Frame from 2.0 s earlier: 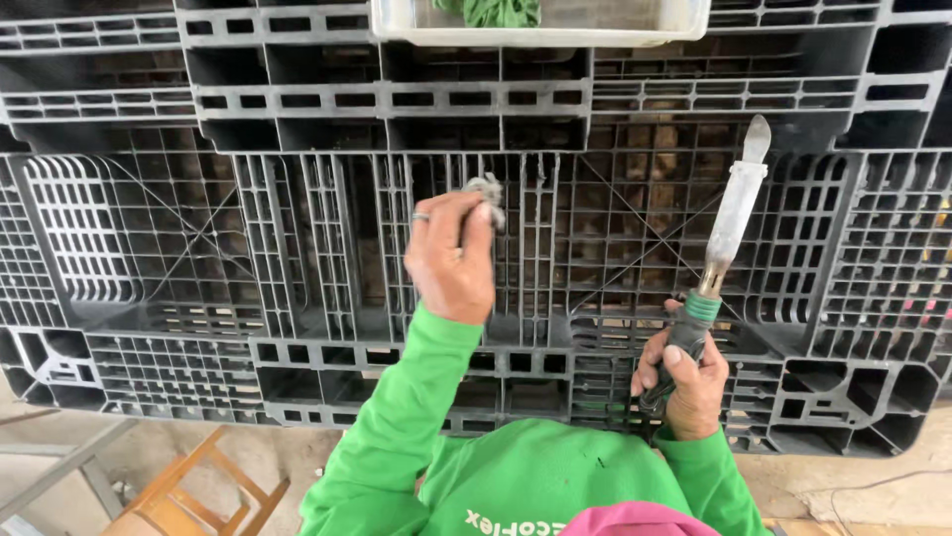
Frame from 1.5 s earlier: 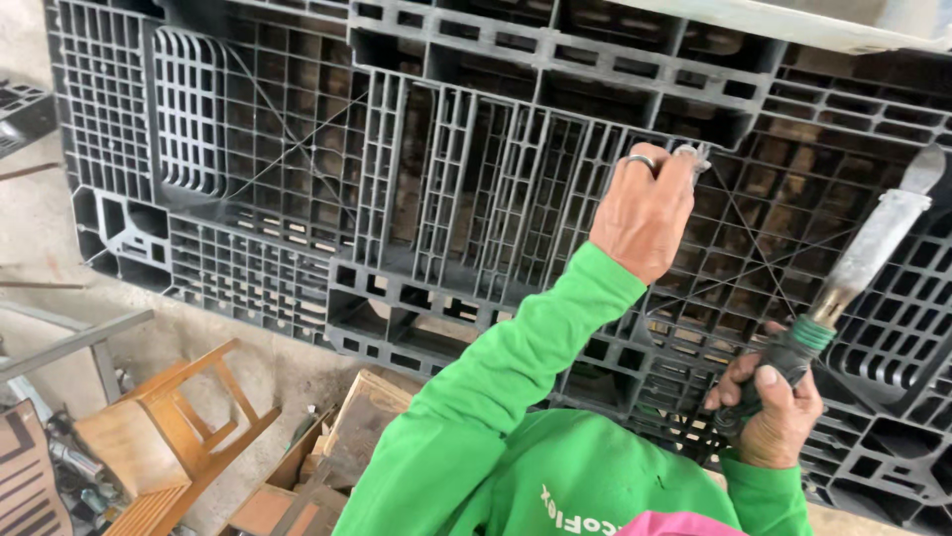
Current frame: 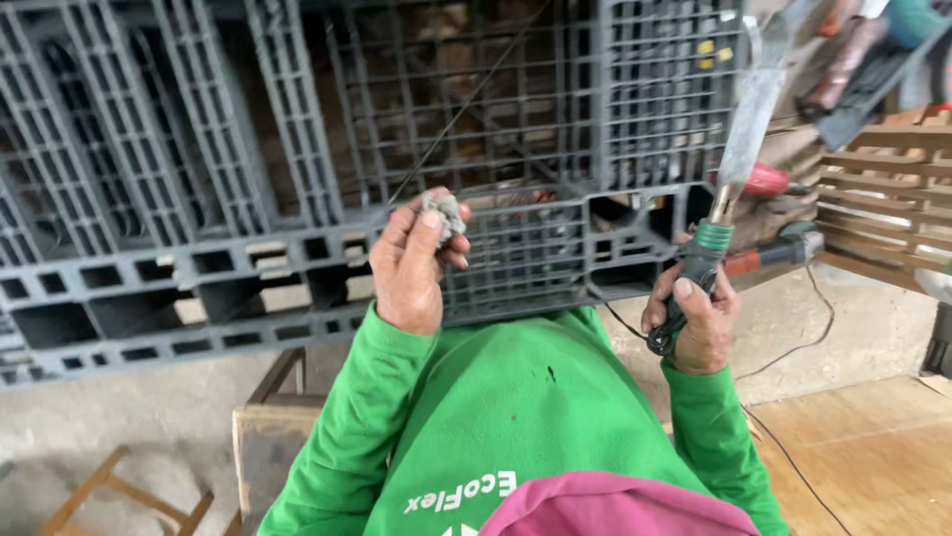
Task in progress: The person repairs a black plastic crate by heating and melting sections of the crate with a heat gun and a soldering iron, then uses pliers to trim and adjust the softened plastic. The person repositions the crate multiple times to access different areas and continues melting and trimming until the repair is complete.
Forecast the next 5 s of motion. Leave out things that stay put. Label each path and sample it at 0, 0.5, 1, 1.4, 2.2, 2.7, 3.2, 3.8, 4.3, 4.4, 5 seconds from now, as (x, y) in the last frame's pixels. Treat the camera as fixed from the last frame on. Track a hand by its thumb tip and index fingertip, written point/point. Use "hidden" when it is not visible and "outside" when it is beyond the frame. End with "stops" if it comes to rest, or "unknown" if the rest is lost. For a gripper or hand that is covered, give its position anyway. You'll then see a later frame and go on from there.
black plastic pallet crate: (342, 149) (342, 149) (342, 149) (342, 149) (342, 149) (342, 149) (342, 149) (446, 229) (519, 211) (512, 210) (472, 224)
small grey rag: (443, 214) (623, 110) outside outside outside hidden hidden hidden hidden hidden hidden
green-handled soldering iron: (720, 216) (768, 232) (798, 172) outside outside outside hidden hidden hidden hidden hidden
left hand: (435, 221)/(448, 199) (598, 131)/(603, 98) outside (694, 151)/(680, 78) (670, 156)/(658, 74) (561, 186)/(551, 140) (280, 410)/(272, 390) (332, 330)/(329, 307) (469, 284)/(468, 267) (465, 276)/(468, 260) (393, 263)/(412, 243)
right hand: (684, 285)/(687, 240) (716, 301)/(714, 288) (743, 255)/(743, 248) (773, 65)/(831, 24) outside (667, 76)/(672, 60) (521, 228)/(516, 197) (550, 300)/(536, 261) (585, 258)/(560, 221) (575, 258)/(560, 218) (561, 257)/(570, 223)

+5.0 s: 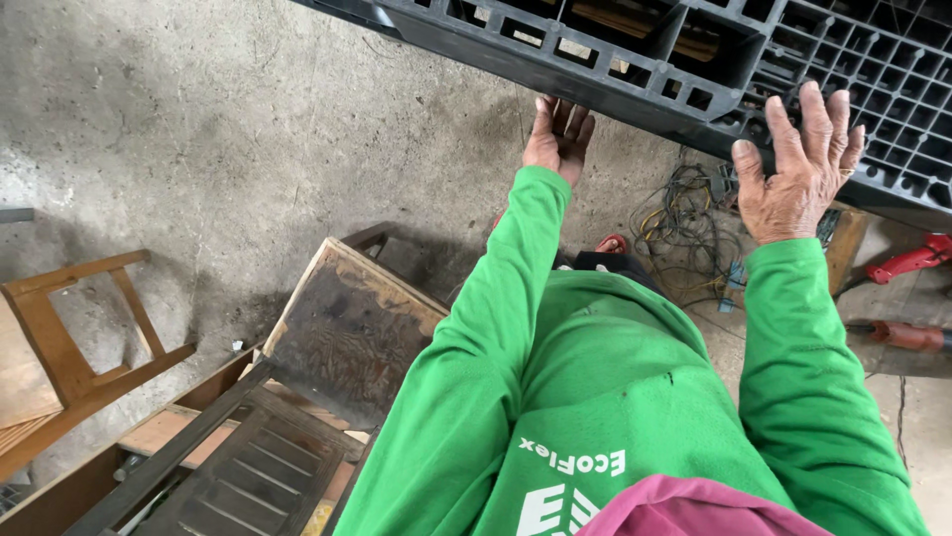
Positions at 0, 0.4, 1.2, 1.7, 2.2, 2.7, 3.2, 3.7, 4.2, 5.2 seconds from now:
black plastic pallet crate: (684, 60) (657, 30) outside outside outside outside outside outside outside outside
left hand: (533, 83)/(556, 68) (490, 77)/(551, 54) (394, 103)/(399, 91) (343, 98)/(370, 84) (362, 137)/(394, 119) (323, 107)/(354, 86) outside (695, 86)/(685, 14) (821, 133)/(805, 74) (821, 101)/(759, 100)
right hand: (738, 149)/(770, 110) (743, 153)/(779, 117) (803, 142)/(822, 123) (795, 102)/(805, 109) (837, 79)/(827, 96) (792, 127)/(784, 166) (758, 118)/(749, 146) (704, 85)/(710, 115) outside (899, 138)/(886, 136)

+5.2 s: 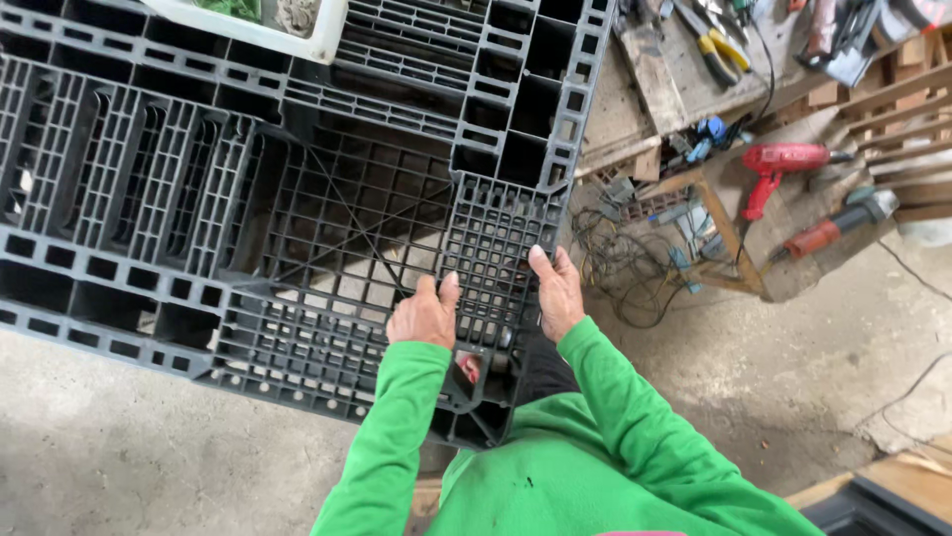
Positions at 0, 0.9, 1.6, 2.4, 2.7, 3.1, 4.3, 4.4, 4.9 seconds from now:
black plastic pallet crate: (283, 179) (334, 181) (343, 262) (276, 286) (234, 285) (216, 275) (259, 263) (260, 252) (279, 228)
left hand: (454, 278)/(432, 292) (328, 328)/(317, 340) (368, 418)/(332, 424) (341, 507)/(372, 465) (327, 508)/(345, 463) (281, 506)/(311, 458) (347, 289)/(333, 274) (368, 253)/(351, 224) (354, 240)/(335, 206)
right hand: (534, 252)/(529, 253) (444, 354)/(455, 373) (426, 225)/(419, 201) (391, 239)/(416, 228) (391, 235)/(417, 226) (393, 236)/(419, 229) (387, 248)/(402, 244) (396, 258)/(398, 247) (502, 212)/(493, 198)

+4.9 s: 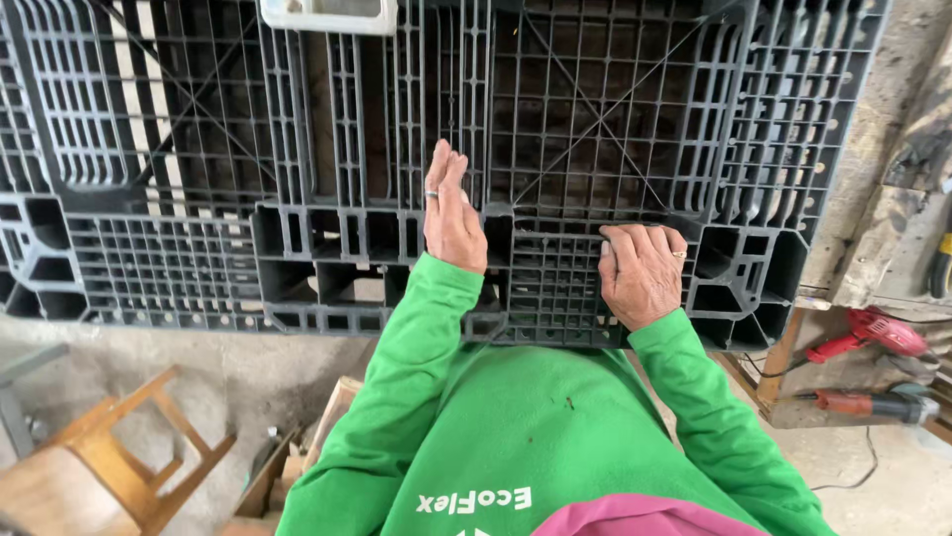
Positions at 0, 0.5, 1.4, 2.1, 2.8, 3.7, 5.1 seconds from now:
black plastic pallet crate: (402, 149) (472, 141) outside outside (388, 53) (441, 84) outside
left hand: (459, 193)/(462, 154) (468, 177)/(488, 145) outside (686, 49)/outside (602, 164)/(565, 172) (547, 236)/(504, 228) (582, 171)/(530, 182)
right hand: (608, 245)/(608, 228) (615, 237)/(614, 216) (779, 91)/(835, 35) (687, 75)/(730, 18) (604, 115)/(629, 72) (640, 13)/outside (648, 14)/outside

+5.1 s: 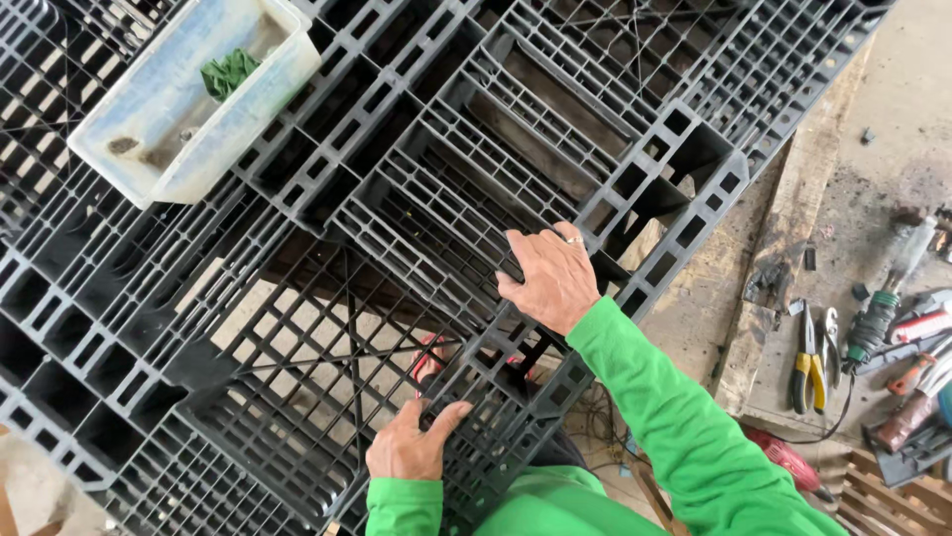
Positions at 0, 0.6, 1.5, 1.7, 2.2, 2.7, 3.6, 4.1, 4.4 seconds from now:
black plastic pallet crate: (357, 208) (364, 255) (406, 287) (404, 298) (391, 304) stops
left hand: (463, 408)/(422, 408) (462, 440)/(421, 440) (429, 422)/(394, 411) (405, 344)/(395, 324) (418, 315)/(430, 306) (423, 298)/(432, 299) (438, 302)/(441, 314) (401, 312)/(420, 312) (420, 319)/(426, 315)
right hand: (501, 274)/(512, 231) (501, 321)/(512, 279) (500, 313)/(520, 276) (493, 313)/(514, 275) (461, 325)/(453, 313) (443, 333)/(433, 312) (432, 318)/(434, 309) stops

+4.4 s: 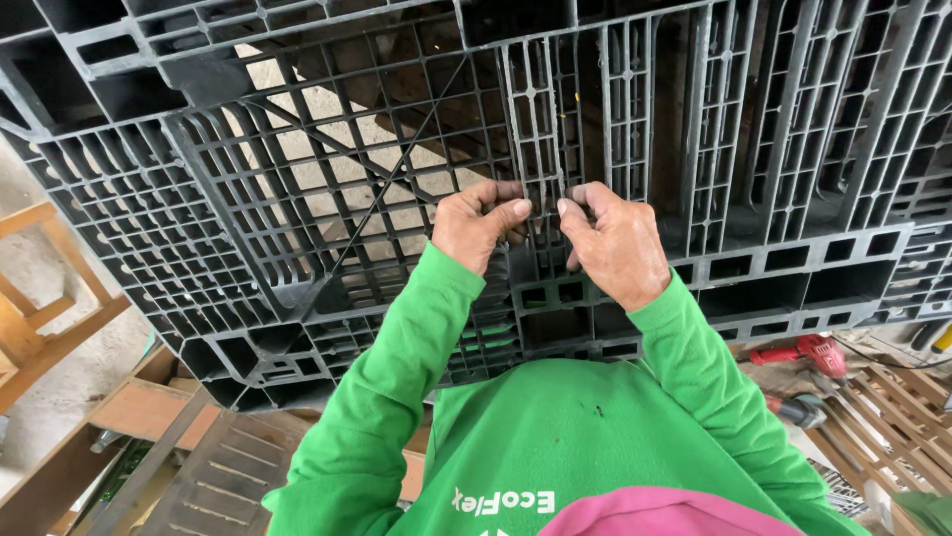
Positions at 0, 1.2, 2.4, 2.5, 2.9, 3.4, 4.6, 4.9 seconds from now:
yellow-handled long-nose pliers: outside outside outside outside (875, 337) (918, 424) (700, 416) (704, 415)
left hand: (524, 204)/(527, 201) (534, 203)/(525, 217) (643, 328)/(646, 272) (661, 337)/(663, 279) (597, 308)/(600, 263) (586, 307)/(589, 279) (611, 292)/(624, 280) (629, 306)/(631, 287)
right hand: (559, 206)/(561, 207) (555, 207)/(556, 212) (683, 331)/(687, 306) (758, 352)/(765, 338) (828, 343)/(855, 348) (866, 421)/(868, 408) (725, 411)/(687, 435) (710, 423)/(674, 427)

